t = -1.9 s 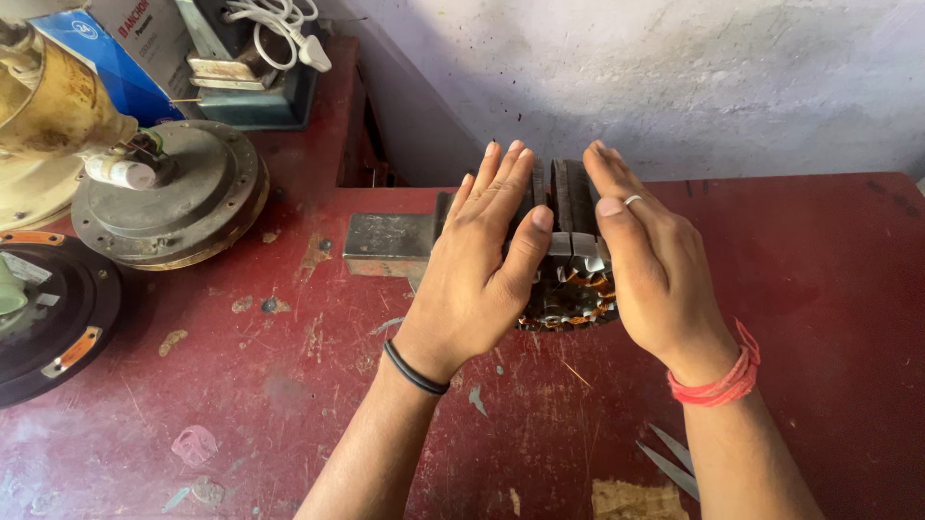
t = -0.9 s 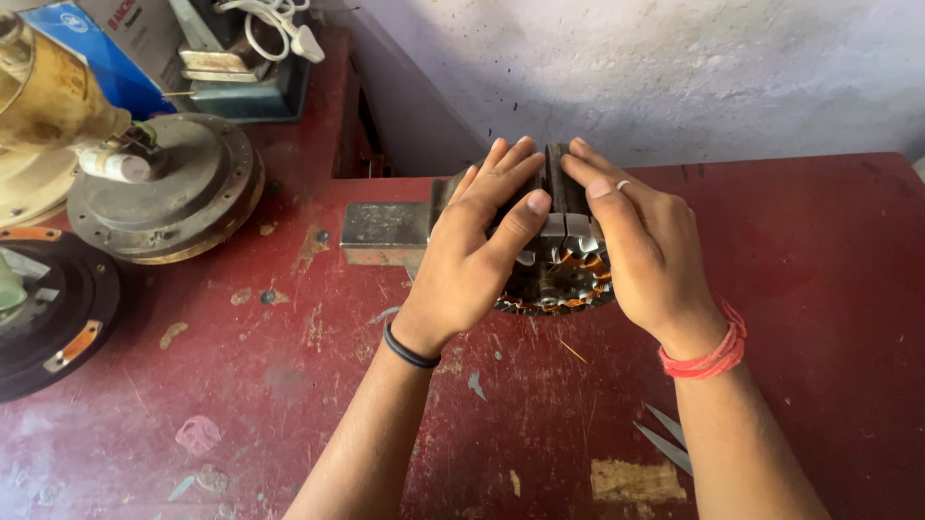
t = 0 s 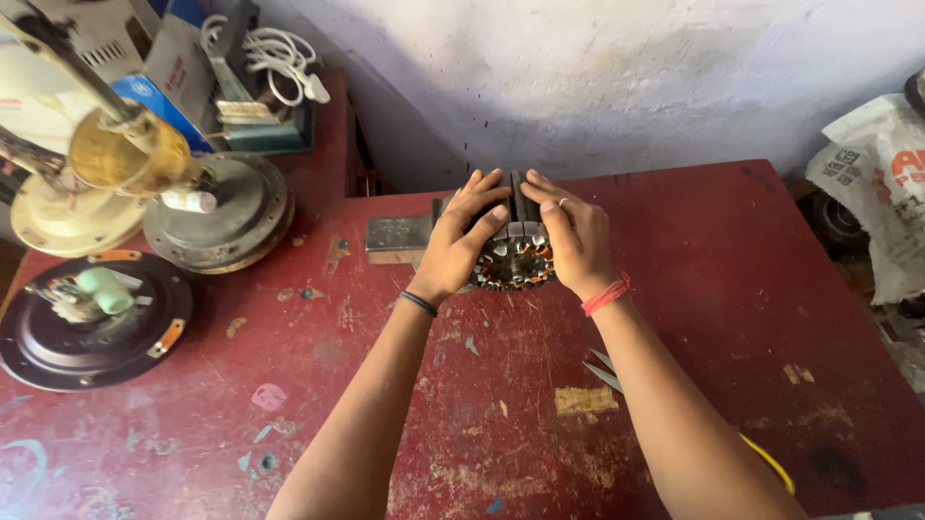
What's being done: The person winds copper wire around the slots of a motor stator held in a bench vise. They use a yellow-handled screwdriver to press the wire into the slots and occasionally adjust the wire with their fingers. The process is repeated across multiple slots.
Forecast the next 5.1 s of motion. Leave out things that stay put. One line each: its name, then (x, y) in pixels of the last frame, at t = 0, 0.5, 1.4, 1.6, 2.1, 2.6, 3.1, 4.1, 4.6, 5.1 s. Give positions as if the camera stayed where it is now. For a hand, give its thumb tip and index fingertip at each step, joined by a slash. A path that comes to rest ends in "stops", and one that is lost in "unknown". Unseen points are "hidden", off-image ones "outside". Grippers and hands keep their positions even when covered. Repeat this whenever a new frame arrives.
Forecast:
thin copper wire: (543, 368) (533, 369) (512, 369) (526, 364) (522, 361) (526, 383) (519, 358) (569, 360) (566, 376) (548, 374)
left hand: (500, 215)/(508, 191) (458, 262)/(457, 234) (480, 304)/(527, 317) (503, 311)/(533, 329) outside/(553, 511) (515, 351)/(538, 358) (488, 516)/(519, 477) (522, 268)/(499, 235) (505, 269)/(510, 228) (493, 261)/(526, 233)
right hand: (547, 201)/(525, 184) (562, 222)/(569, 194) (530, 437)/(521, 450) (548, 442)/(537, 466) (541, 302)/(522, 312) (535, 503)/(512, 485) (539, 394)/(517, 407) (550, 255)/(546, 251) (560, 239)/(564, 246) (566, 266)/(569, 276)

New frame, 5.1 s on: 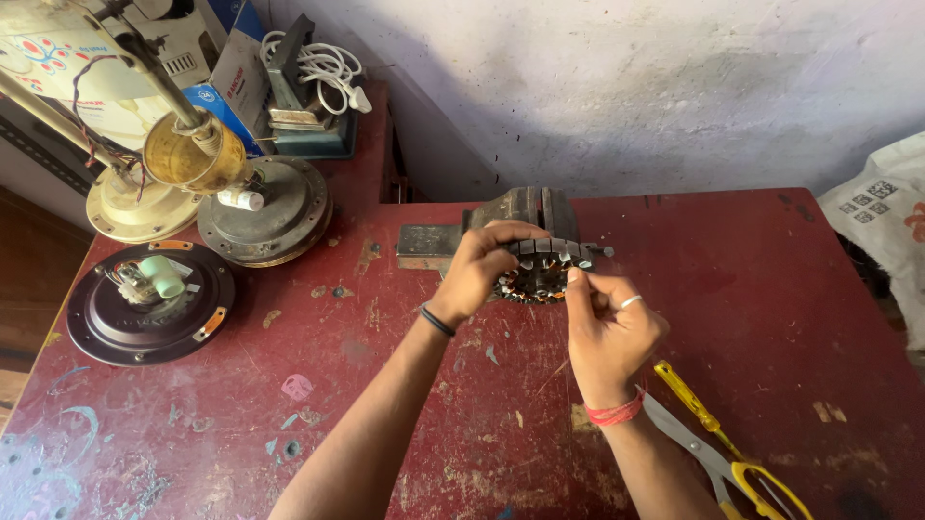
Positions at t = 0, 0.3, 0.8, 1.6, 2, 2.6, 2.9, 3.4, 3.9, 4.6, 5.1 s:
thin copper wire: (556, 371) (554, 369) (556, 295) (518, 387) (532, 353) (536, 367) (534, 367) (569, 402) (551, 369) (567, 364) (544, 244)
left hand: (509, 264)/(541, 239) (511, 260)/(533, 243) (507, 238)/(537, 238) (504, 299)/(505, 287) (531, 380)/(537, 399) (538, 432)/(553, 423) (520, 452)/(543, 433) (508, 513)/(547, 507) (538, 343)/(548, 325) (525, 272)/(531, 258) (523, 236)/(516, 230)
right hand: (575, 271)/(578, 280) (571, 285)/(576, 300) (561, 296)/(564, 314) (517, 462)/(517, 464) (552, 418)/(547, 411) (540, 270)/(536, 216) (549, 263)/(549, 213) (550, 318)/(540, 318) (567, 443)/(559, 448) (561, 253)/(559, 255) (560, 253)/(560, 251)

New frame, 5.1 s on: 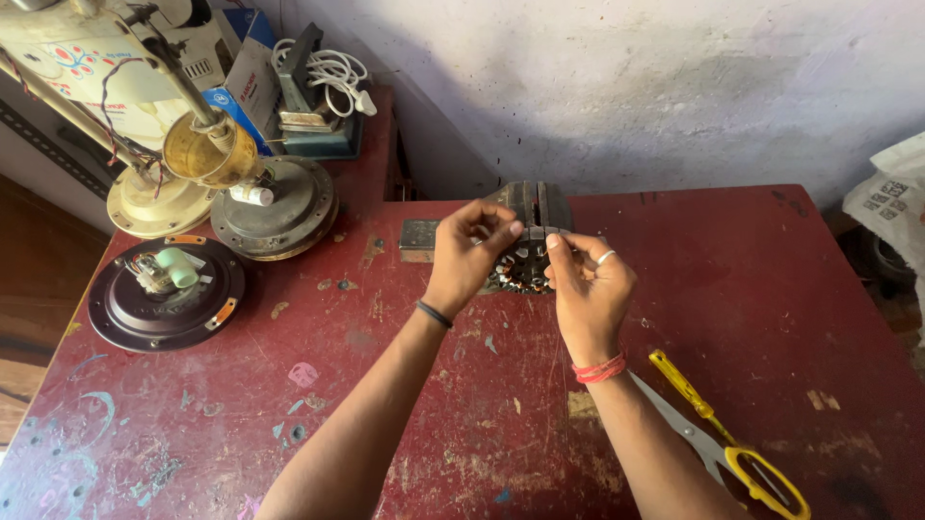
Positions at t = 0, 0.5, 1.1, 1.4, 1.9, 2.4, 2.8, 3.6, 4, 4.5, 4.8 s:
thin copper wire: (538, 234) (542, 242) (543, 261) (519, 418) (541, 315) (527, 370) (527, 370) (527, 370) (537, 280) (517, 413) (522, 391)
left hand: (518, 227)/(512, 222) (526, 209)/(525, 212) (524, 259)/(528, 234) (514, 251)/(534, 231) (502, 252)/(515, 225) (531, 258)/(520, 208) (528, 265)/(523, 221) (538, 265)/(528, 226) (537, 263)/(528, 223) (505, 360)/(533, 326) (522, 402)/(526, 386)
right hand: (552, 241)/(553, 241) (554, 265)/(555, 267) (546, 264)/(552, 279) (547, 264)/(551, 283) (540, 341)/(542, 358) (520, 462)/(541, 467) (574, 438)/(577, 426) (568, 340)/(568, 328) (545, 276)/(545, 275) outside outside

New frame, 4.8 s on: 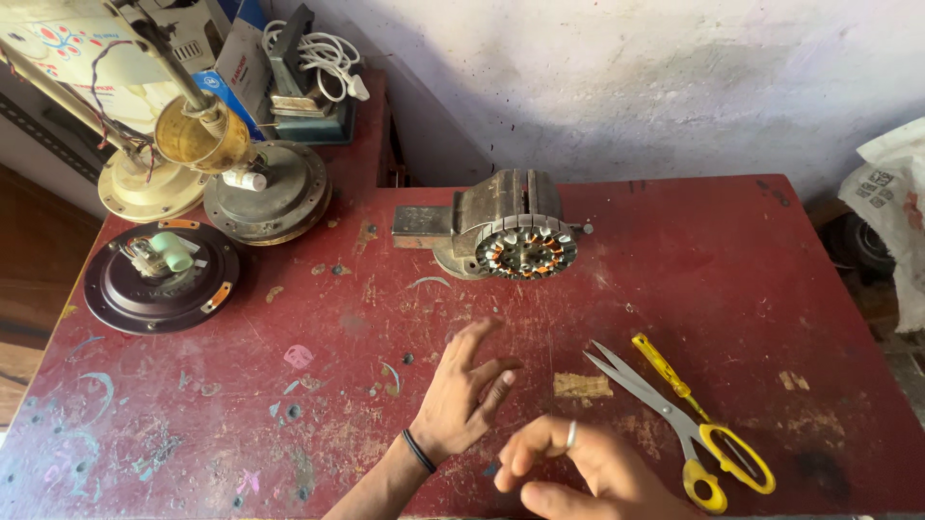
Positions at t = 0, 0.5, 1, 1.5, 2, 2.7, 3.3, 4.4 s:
thin copper wire: (513, 368) (522, 310) (527, 287) (535, 270) (519, 220) (520, 216) (540, 243) (518, 341)
left hand: (512, 379)/(516, 364) (515, 390)/(521, 383) (479, 377)/(529, 342) (520, 262)/(521, 250) (521, 243)/(513, 220) (510, 238)/(508, 210) (506, 245)/(521, 210) (531, 245)/(531, 208)
right hand: (538, 500)/(527, 493) (628, 310)/(635, 297) (529, 308)/(524, 309) (548, 282)/(542, 278) (526, 207)/(529, 204) (533, 215)/(532, 214) (549, 246)/(552, 241) (526, 426)/(525, 428)

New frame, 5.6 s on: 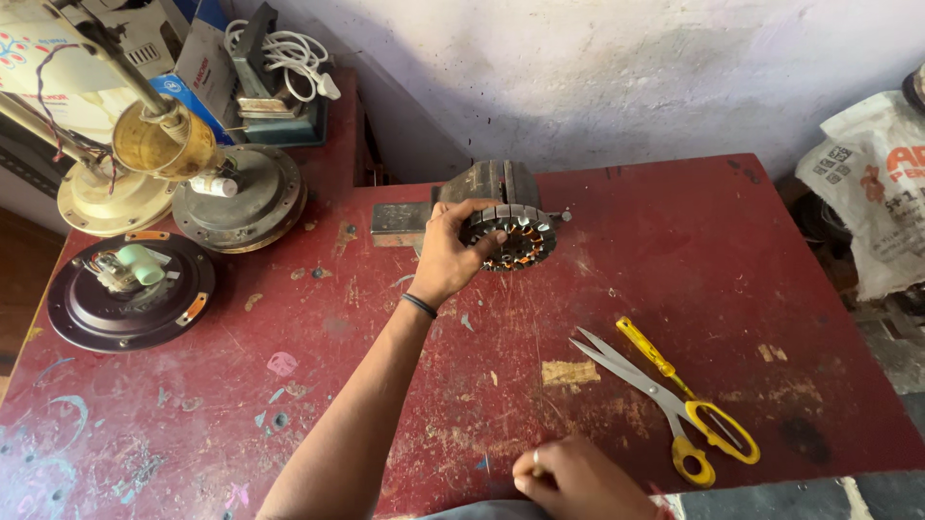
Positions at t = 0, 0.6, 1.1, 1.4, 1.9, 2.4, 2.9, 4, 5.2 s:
yellow-handled screwdriver: (659, 361) (657, 353) (688, 265) (606, 253) (571, 218) (551, 211) (676, 236) (654, 322) (654, 322)
thin copper wire: (533, 361) (507, 307) (507, 307) (507, 307) (507, 307) (507, 307) (507, 307) (524, 336) (526, 272)
left hand: (504, 239)/(498, 209) (507, 238)/(501, 202) (499, 240)/(494, 198) (499, 237)/(496, 207) (500, 238)/(498, 211) (498, 238)/(496, 212) (489, 242)/(476, 211) (517, 418)/(531, 415) (496, 275)/(500, 265)
right hand: (519, 479)/(522, 476) (665, 365)/(667, 351) (674, 282)/(682, 272) (589, 262)/(609, 237) (553, 228)/(554, 214) (540, 228)/(526, 217) (650, 245)/(654, 229) (546, 286)/(536, 283) (549, 286)/(541, 277)

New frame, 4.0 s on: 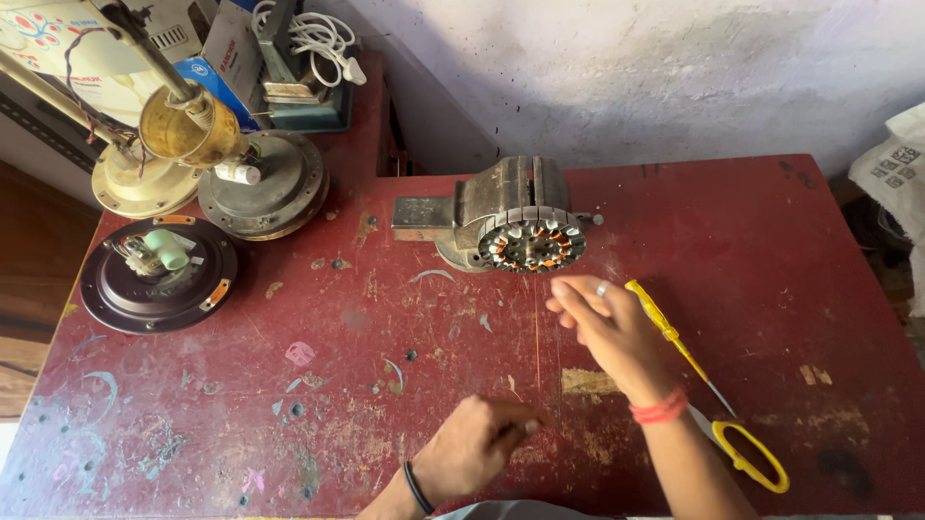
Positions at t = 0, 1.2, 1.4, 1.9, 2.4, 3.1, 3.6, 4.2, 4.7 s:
thin copper wire: (538, 347) (542, 281) (539, 254) (539, 262) (543, 265) (514, 244) (525, 247) (535, 276) (548, 296)
left hand: (527, 429)/(542, 426) (512, 279)/(516, 268) (506, 243)/(502, 238) (494, 256)/(509, 210) (509, 229)/(518, 204) (488, 243)/(518, 201) (510, 240)/(517, 203) (505, 230)/(532, 206) (505, 227)/(525, 211)
right hand: (564, 292)/(554, 288) (567, 294)/(559, 284) (562, 267)/(566, 250) (557, 271)/(564, 258) (554, 268)/(562, 252) (516, 243)/(524, 226) (532, 249)/(535, 239) (541, 285)/(537, 280) (548, 316)/(542, 313)

